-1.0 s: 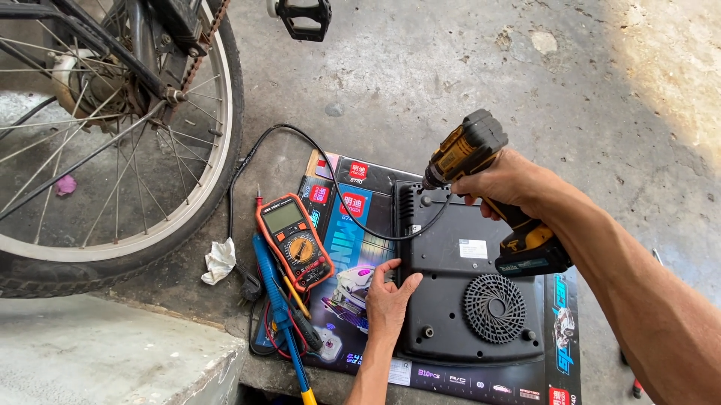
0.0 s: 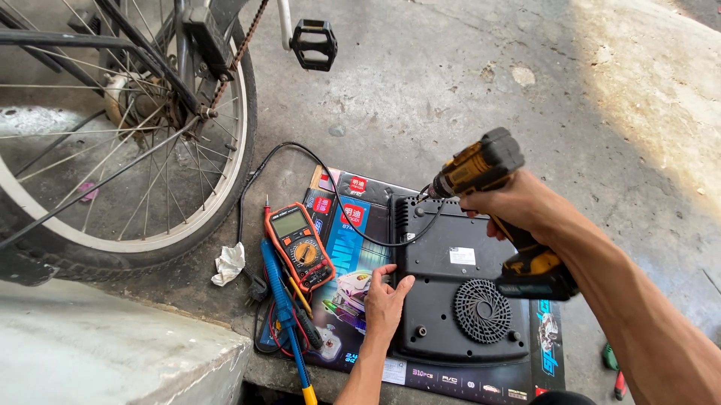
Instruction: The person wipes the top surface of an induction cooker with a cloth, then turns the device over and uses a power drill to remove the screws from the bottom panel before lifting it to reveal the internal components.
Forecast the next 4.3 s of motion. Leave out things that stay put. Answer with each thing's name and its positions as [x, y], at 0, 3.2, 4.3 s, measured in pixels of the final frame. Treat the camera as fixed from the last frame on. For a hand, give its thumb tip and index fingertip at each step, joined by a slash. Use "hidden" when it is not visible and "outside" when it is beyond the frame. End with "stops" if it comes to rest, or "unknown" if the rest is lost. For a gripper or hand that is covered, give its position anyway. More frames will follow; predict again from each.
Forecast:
yellow and black cordless drill: [498, 197] [614, 325] [623, 350]
left hand: [409, 277]/[397, 270] [306, 158]/[312, 152] [396, 349]/[381, 321]
right hand: [464, 204]/[467, 191] [618, 346]/[588, 326] [618, 333]/[609, 325]

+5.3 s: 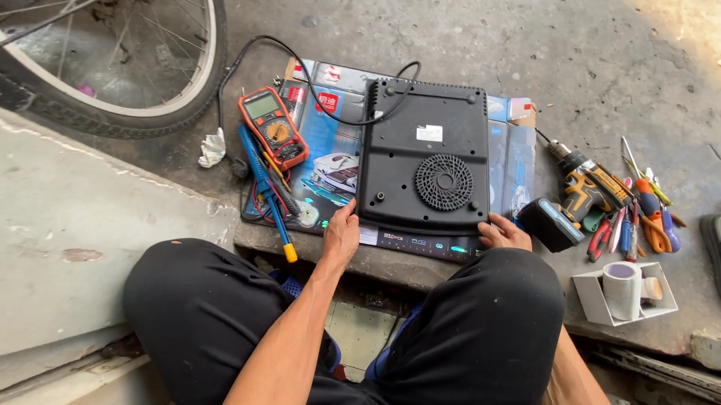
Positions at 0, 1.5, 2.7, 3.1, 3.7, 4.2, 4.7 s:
black induction cooker bottom panel: [426, 155] [422, 167] [424, 169] [427, 168] [429, 166] [436, 157] [422, 136]
left hand: [352, 215]/[355, 199] [373, 212]/[369, 209] [376, 213]/[374, 205] [380, 211]/[375, 204] [388, 205]/[363, 183] [382, 200]/[359, 183] [364, 199]/[358, 189]
right hand: [480, 223]/[492, 212] [462, 222]/[470, 214] [472, 223]/[477, 220] [474, 217]/[484, 214] [478, 214]/[488, 210] [496, 201]/[504, 205] [466, 179]/[492, 174]

